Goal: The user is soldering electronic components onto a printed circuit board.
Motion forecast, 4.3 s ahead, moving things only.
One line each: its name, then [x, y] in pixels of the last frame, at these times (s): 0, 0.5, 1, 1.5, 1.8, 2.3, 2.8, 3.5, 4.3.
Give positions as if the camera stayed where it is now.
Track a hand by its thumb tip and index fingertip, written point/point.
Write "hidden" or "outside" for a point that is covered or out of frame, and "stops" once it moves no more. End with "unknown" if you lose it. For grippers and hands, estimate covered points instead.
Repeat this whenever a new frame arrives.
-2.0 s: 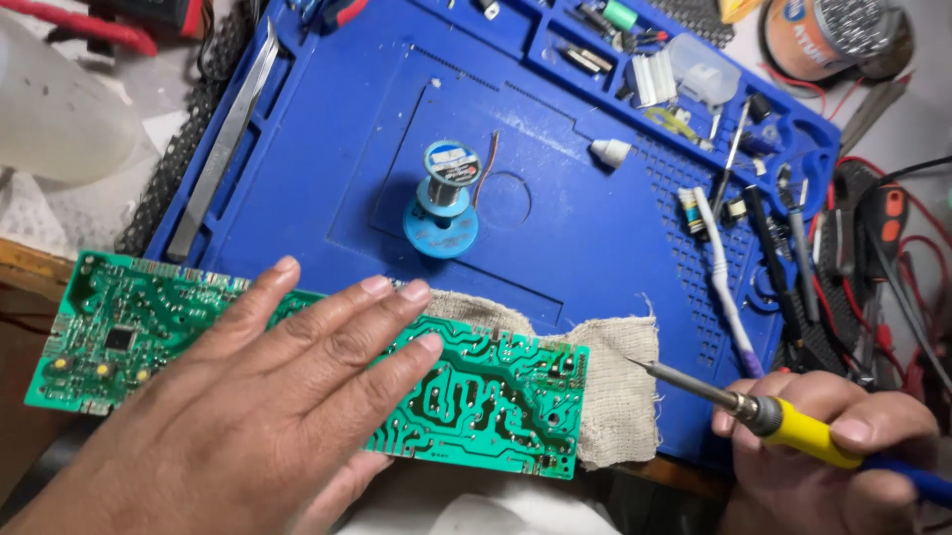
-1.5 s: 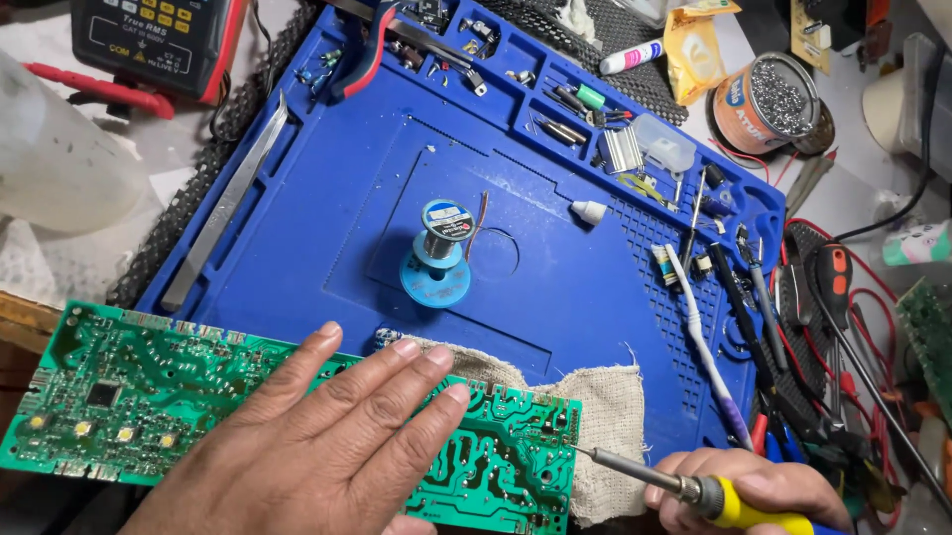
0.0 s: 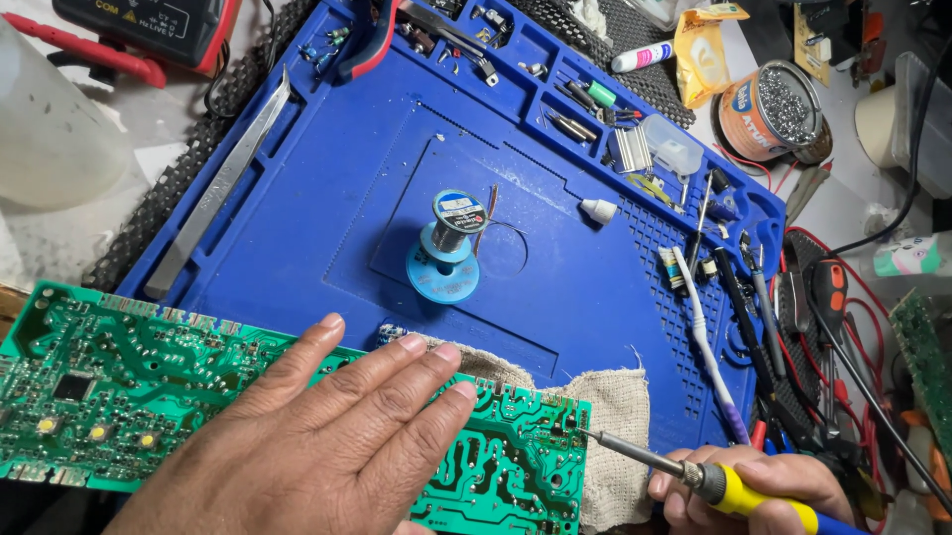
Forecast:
right hand: [763, 482]/[698, 504] [783, 509]/[751, 471] [780, 504]/[750, 464] [782, 501]/[748, 464] [783, 503]/[748, 465] [785, 508]/[749, 465] [785, 503]/[751, 466] [785, 511]/[752, 471] [779, 505]/[753, 468]

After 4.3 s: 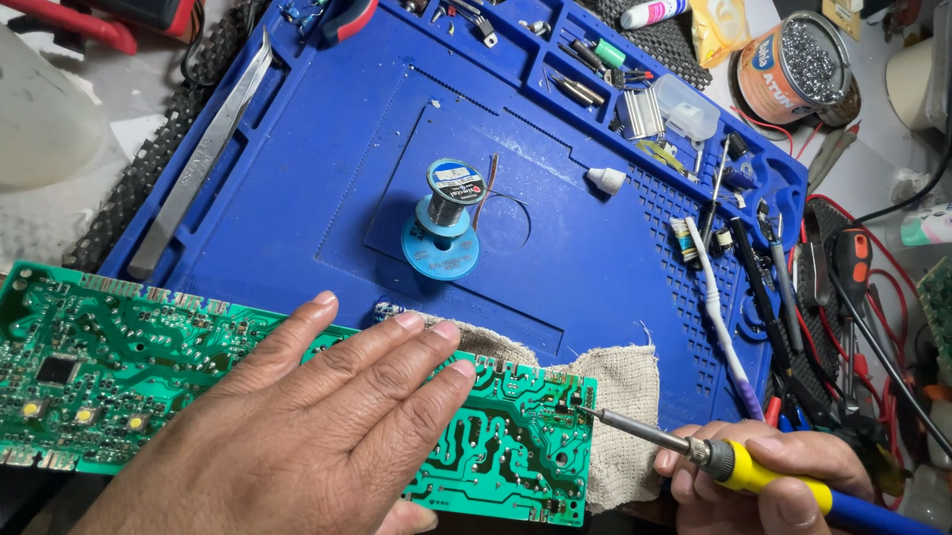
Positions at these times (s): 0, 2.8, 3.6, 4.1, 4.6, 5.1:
yellow and blue soldering iron: [742, 467] [575, 487] [686, 509] outside [714, 527] [715, 527]
long green circuit board: [287, 406] outside [269, 435] [259, 452] stops
left hand: [430, 514]/[452, 375] outside/[171, 504] [398, 530]/[428, 398] outside/[433, 417] outside/[439, 408] outside/[439, 409]
right hand: [792, 492]/[765, 453] [609, 497]/[578, 472] outside/[711, 503] outside outside/[749, 529] outside/[753, 530]

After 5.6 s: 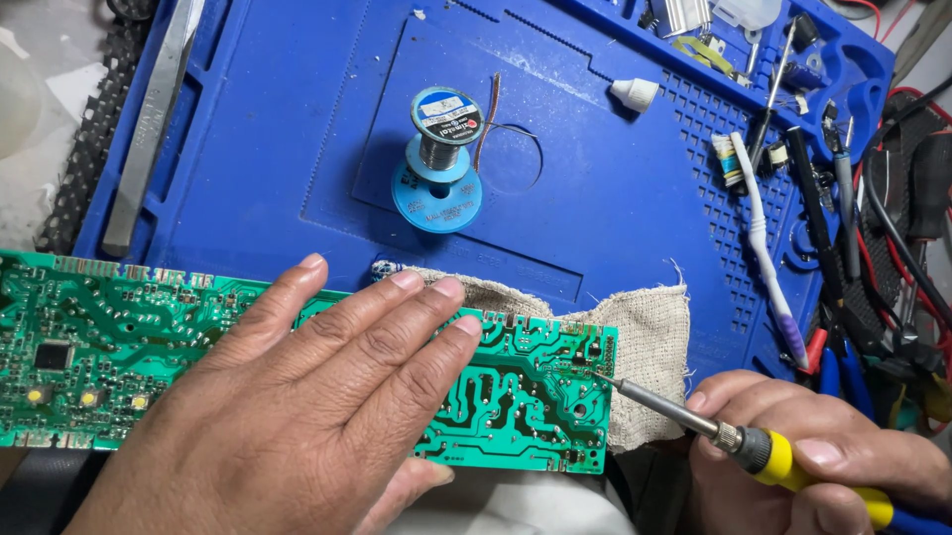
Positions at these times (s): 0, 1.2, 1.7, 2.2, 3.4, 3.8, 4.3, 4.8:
yellow and blue soldering iron: [776, 461] [789, 466] [806, 461] [735, 469] [659, 480] [661, 481] [662, 483] [662, 490]
long green circuit board: [283, 373] [287, 372] [288, 369] [299, 381] [303, 382] stops
left hand: [444, 460]/[464, 327] [438, 469]/[463, 328] [443, 464]/[469, 328] [457, 447]/[473, 316] [481, 452]/[470, 309] stops
right hand: [856, 501]/[820, 464] [877, 520]/[837, 469] [883, 520]/[819, 465] [768, 495]/[715, 460] [674, 489]/[630, 456] [676, 489]/[632, 453] [677, 493]/[635, 460] [679, 505]/[637, 460]

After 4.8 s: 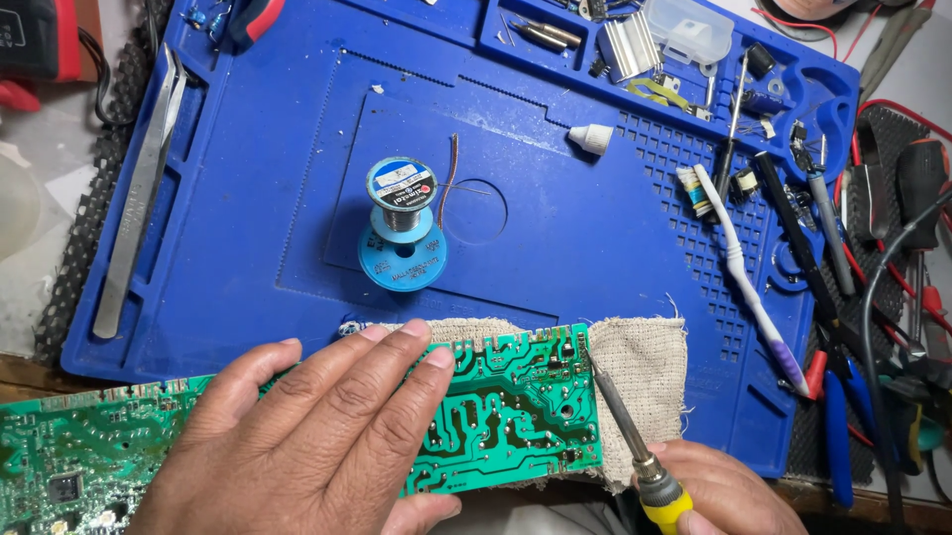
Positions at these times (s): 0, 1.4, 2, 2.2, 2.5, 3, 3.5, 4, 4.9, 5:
yellow and blue soldering iron: [671, 510] [693, 512] [702, 506] [696, 511] [688, 515] [683, 518] [686, 521] [705, 513] [645, 476] [644, 477]
left hand: [461, 489]/[435, 356] [455, 496]/[436, 355] [455, 491]/[436, 356] [457, 490]/[433, 357] [459, 491]/[434, 353] [462, 486]/[435, 352] [464, 478]/[435, 353] [474, 449]/[442, 349] [484, 457]/[440, 349] [483, 456]/[440, 348]
right hand: [688, 524]/[644, 480] [708, 518]/[654, 486] [729, 518]/[667, 481] [716, 521]/[658, 487] [708, 527]/[653, 490] [702, 532]/[652, 491] [699, 533]/[655, 488] [725, 520]/[656, 487] [622, 515]/[654, 469] [621, 517]/[658, 469]

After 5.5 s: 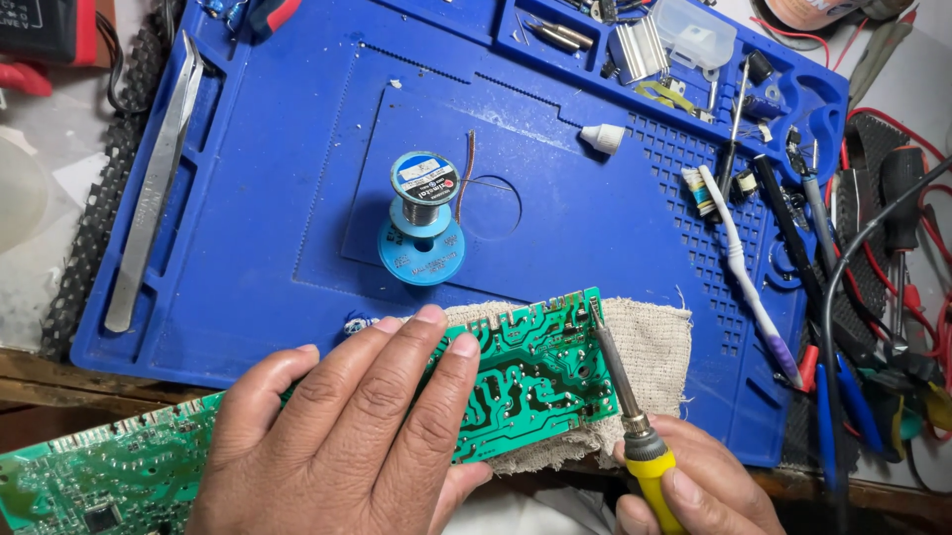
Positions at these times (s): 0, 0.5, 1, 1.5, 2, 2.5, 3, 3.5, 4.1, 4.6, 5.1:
yellow and blue soldering iron: [652, 470] [650, 463] [651, 467] [652, 468] [654, 470] [654, 470] [651, 464] [656, 471] [661, 478] [668, 482] [676, 483]
right hand: [629, 503]/[672, 463] [625, 497]/[671, 461] [627, 503]/[672, 463] [629, 501]/[672, 463] [632, 505]/[673, 464] [628, 497]/[673, 460] [629, 494]/[673, 460] [638, 505]/[679, 466] [646, 510]/[677, 468] [685, 492]/[635, 438] [695, 492]/[636, 463]

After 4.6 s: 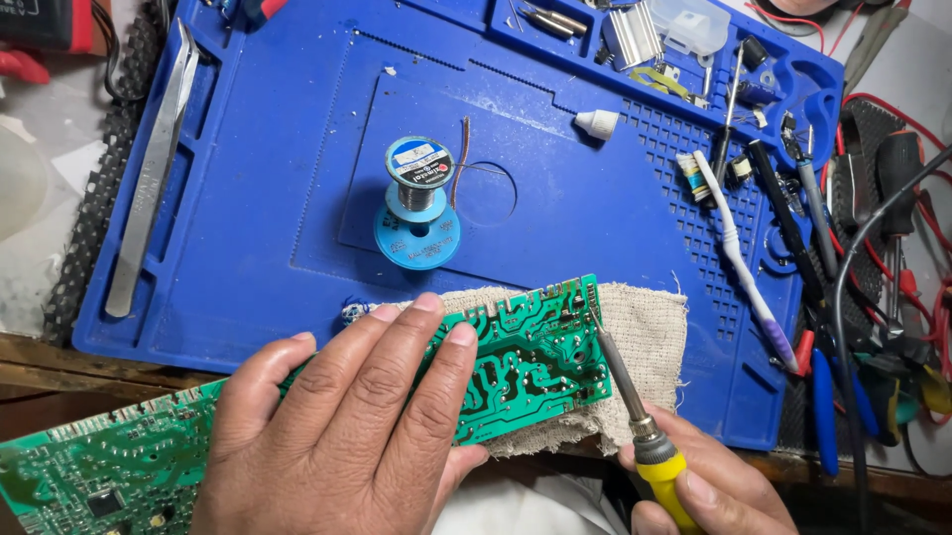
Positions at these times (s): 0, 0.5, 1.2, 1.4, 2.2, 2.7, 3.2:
yellow and blue soldering iron: [665, 474] [673, 474] [681, 478] [682, 478] [681, 480] [680, 476] [697, 468]
right hand: [682, 484]/[633, 431] [692, 483]/[633, 455] [705, 481]/[639, 448] [699, 492]/[647, 458] [700, 518]/[670, 460] [705, 491]/[660, 434] [730, 464]/[636, 445]

